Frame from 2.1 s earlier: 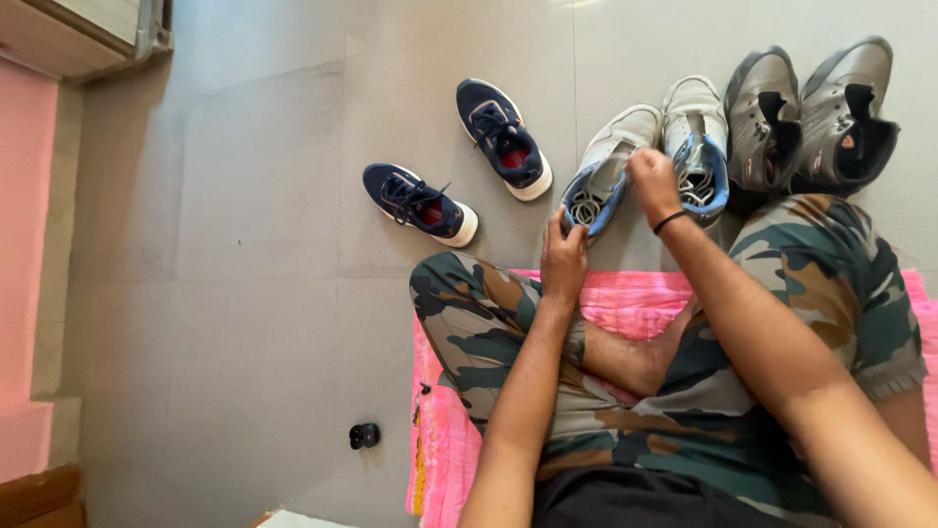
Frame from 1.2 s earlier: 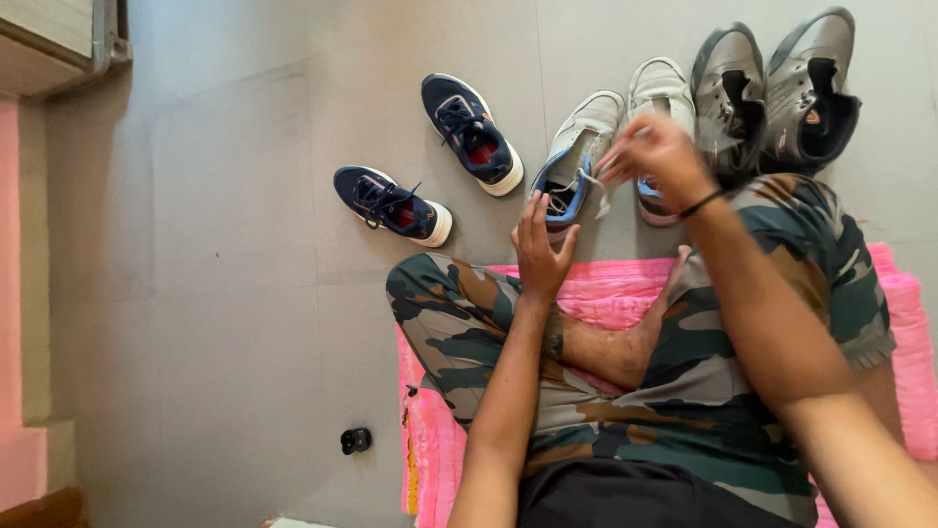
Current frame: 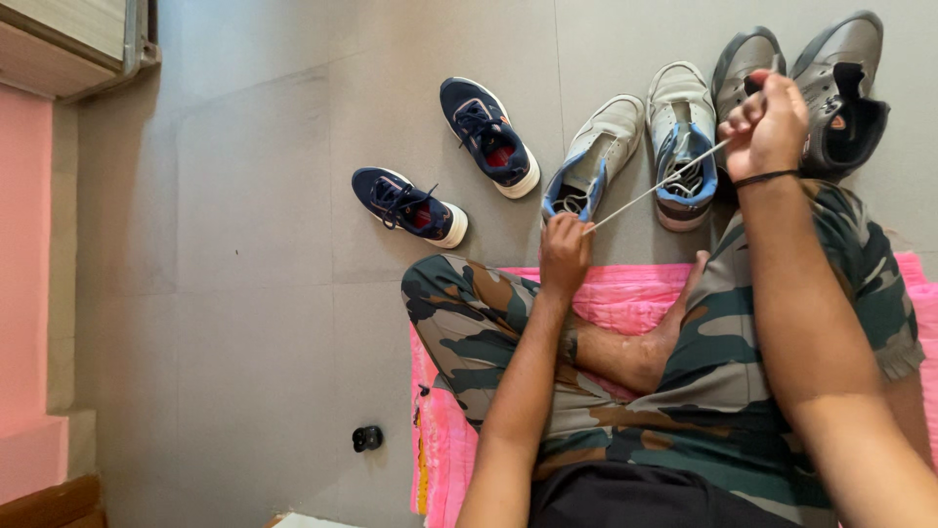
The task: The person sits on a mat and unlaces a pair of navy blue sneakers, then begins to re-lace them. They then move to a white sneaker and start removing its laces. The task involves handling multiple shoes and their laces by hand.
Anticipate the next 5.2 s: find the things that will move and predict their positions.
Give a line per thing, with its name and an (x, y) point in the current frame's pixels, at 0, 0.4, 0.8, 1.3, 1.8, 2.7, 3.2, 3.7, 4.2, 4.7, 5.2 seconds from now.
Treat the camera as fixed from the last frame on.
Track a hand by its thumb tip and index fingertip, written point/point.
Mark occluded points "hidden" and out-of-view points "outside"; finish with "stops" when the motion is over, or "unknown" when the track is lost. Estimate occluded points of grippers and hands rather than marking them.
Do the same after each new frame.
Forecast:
white shoelace: (657, 186) (691, 182) (719, 187) (733, 161) (729, 161) (724, 162) (723, 165) (723, 155) (729, 164) (730, 164) (722, 161)
left hand: (593, 229)/(589, 224) (584, 219)/(563, 201) (583, 202)/(569, 186) (607, 175)/(607, 161) (606, 175)/(613, 160) (608, 178)/(616, 163) (610, 178)/(617, 161) (611, 182)/(621, 160) (617, 178)/(625, 162) (629, 187)/(618, 159) (623, 181)/(608, 152)
right hand: (779, 76)/(765, 79) (934, 103)/(911, 96) outside (645, 145)/(650, 146) (631, 158)/(639, 156) (631, 157)/(638, 156) (628, 158)/(637, 155) (631, 155)/(635, 139) (627, 153)/(630, 148) (624, 161)/(631, 156) (625, 150)/(630, 148)

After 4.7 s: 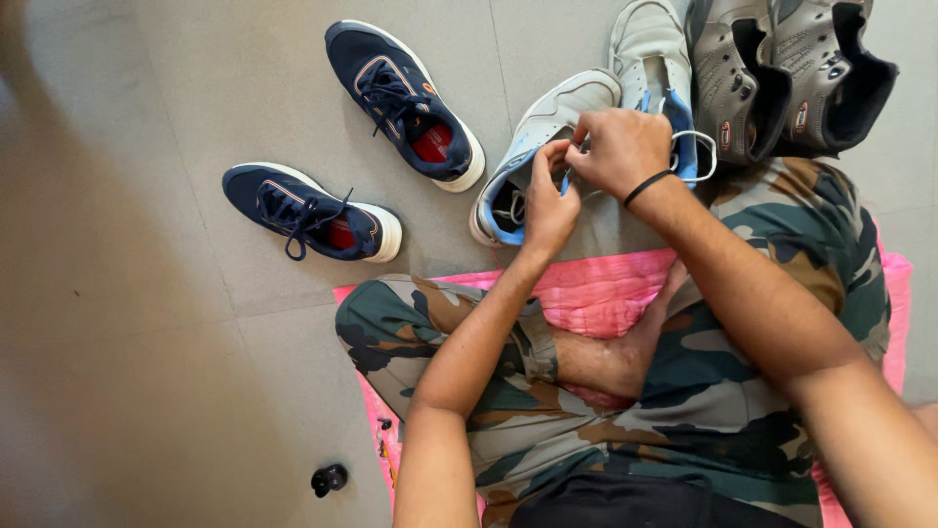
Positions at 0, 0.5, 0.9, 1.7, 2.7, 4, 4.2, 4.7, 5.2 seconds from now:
white shoelace: (698, 157) (692, 158) (674, 158) (555, 111) (645, 99) (384, 352) (486, 278) (636, 150) (696, 93)
left hand: (578, 177)/(563, 142) (575, 176)/(554, 139) (592, 191)/(591, 176) (601, 186)/(599, 163) (594, 177)/(612, 149) (341, 400)/(393, 333) (679, 412)/(692, 353) (540, 149)/(536, 142) (535, 146)/(541, 125)
right hand: (575, 151)/(582, 143) (575, 138)/(581, 135) (556, 124)/(565, 116) (590, 47)/(601, 48) (752, 38)/(764, 35) (391, 396)/(364, 371) (538, 249)/(539, 214) (880, 2)/outside (902, 0)/outside

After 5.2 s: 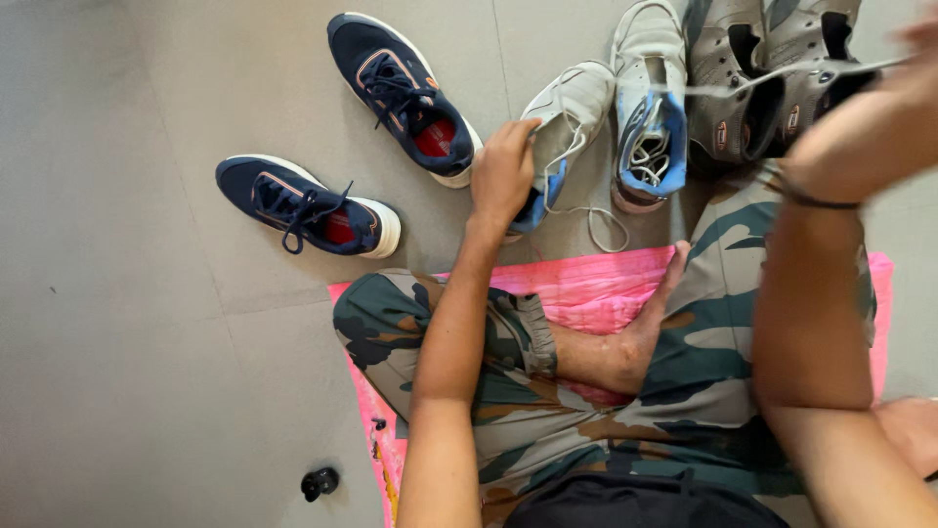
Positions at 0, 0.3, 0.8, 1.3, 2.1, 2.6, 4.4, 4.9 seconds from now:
white shoelace: (689, 92) (614, 84) (614, 82) (615, 83) (611, 77) (607, 76) hidden (561, 125)
left hand: (529, 143)/(536, 122) (520, 132)/(525, 118) (530, 140)/(535, 120) (530, 143)/(535, 122) (532, 147)/(538, 125) (532, 148)/(536, 124) (536, 158)/(544, 132) (544, 155)/(535, 137)
right hand: (886, 6)/(888, 4) (547, 145)/(544, 134) (552, 139)/(555, 133) (553, 124)/(557, 121) (551, 125)/(571, 111) (551, 120)/(569, 111) unknown

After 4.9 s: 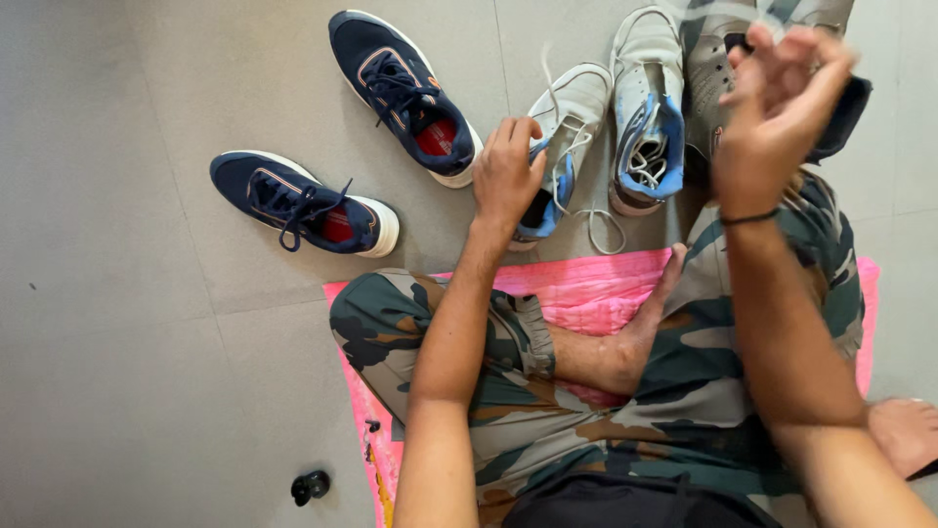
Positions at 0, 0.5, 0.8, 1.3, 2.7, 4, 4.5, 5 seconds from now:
white shoelace: (564, 120) (571, 122) (593, 133) (665, 134) (653, 148) (556, 116) stops
left hand: (544, 151)/(536, 133) (542, 149)/(532, 140) (540, 150)/(532, 138) (539, 151)/(533, 140) (529, 135)/(535, 119) (518, 127)/(524, 117) (520, 127)/(526, 117) (534, 135)/(535, 122)
right hand: (746, 66)/(785, 45) (556, 220)/(572, 215) (634, 168)/(627, 173) (854, 147)/(817, 165) (869, 20)/(858, 29) (551, 131)/(560, 131) stops

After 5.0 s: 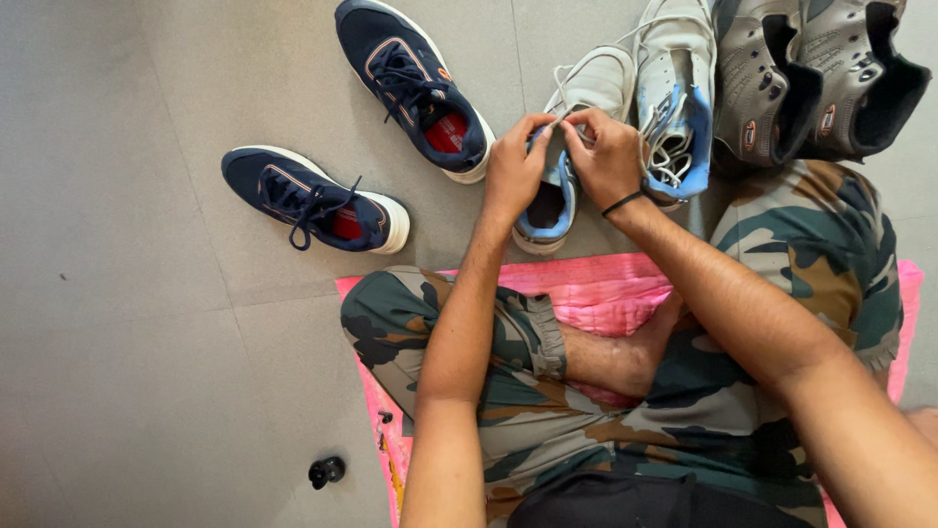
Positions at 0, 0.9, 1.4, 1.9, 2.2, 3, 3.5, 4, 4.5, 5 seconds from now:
white shoelace: (572, 110) (571, 100) (570, 100) (565, 89) (561, 89) (487, 132) (549, 102) (592, 97) (631, 96) (611, 108)
left hand: (549, 130)/(551, 117) (557, 161)/(554, 135) (558, 160)/(560, 138) (558, 158)/(559, 136) (558, 158)/(557, 135) (557, 146)/(551, 117) (550, 150)/(551, 133) (543, 149)/(548, 131) (543, 148)/(539, 128) (596, 160)/(575, 136)
right hand: (564, 126)/(571, 123) (569, 118)/(571, 115) outside/(588, 11) outside outside (459, 149)/(445, 119) (562, 76)/(581, 74) outside outside (730, 78)/(727, 64)

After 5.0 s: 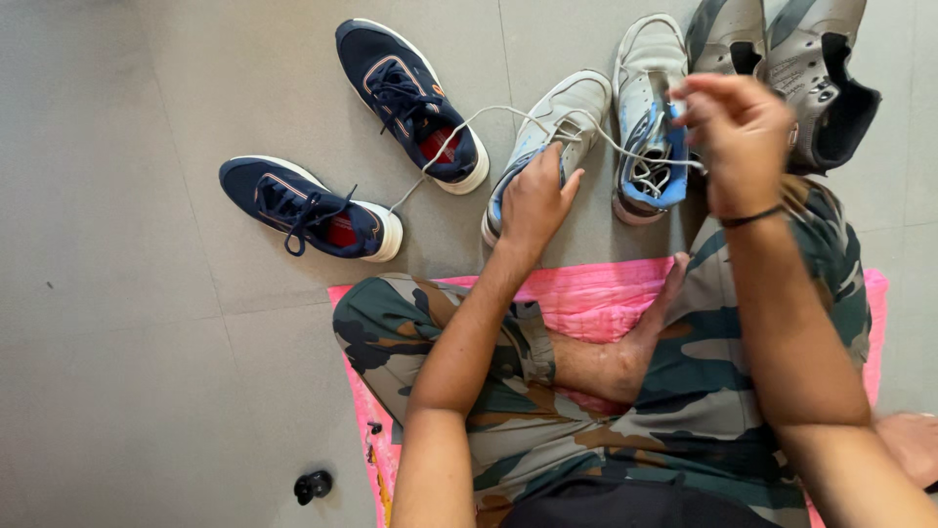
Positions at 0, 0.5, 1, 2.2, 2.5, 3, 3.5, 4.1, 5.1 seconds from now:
white sneaker with blue lining: (548, 151) (546, 151) (546, 151) (547, 152) (545, 152) (540, 156) (538, 161) (538, 160) (492, 140)
white shoelace: (591, 122) (573, 119) (574, 118) (572, 120) (570, 122) (567, 119) (564, 119) (562, 121) (456, 127)
left hand: (578, 172)/(558, 150) (564, 172)/(561, 145) (565, 172)/(561, 145) (568, 175)/(569, 146) (561, 170)/(564, 143) (549, 160)/(555, 149) (554, 166)/(558, 160) (529, 161)/(529, 159) (373, 153)/(364, 144)
right hand: (697, 94)/(694, 82) (591, 158)/(591, 149) (595, 163)/(589, 152) (580, 164)/(580, 157) (570, 164)/(582, 153) (554, 194)/(571, 169) (559, 195)/(565, 165) (565, 193)/(562, 149) (565, 179)/(572, 113)

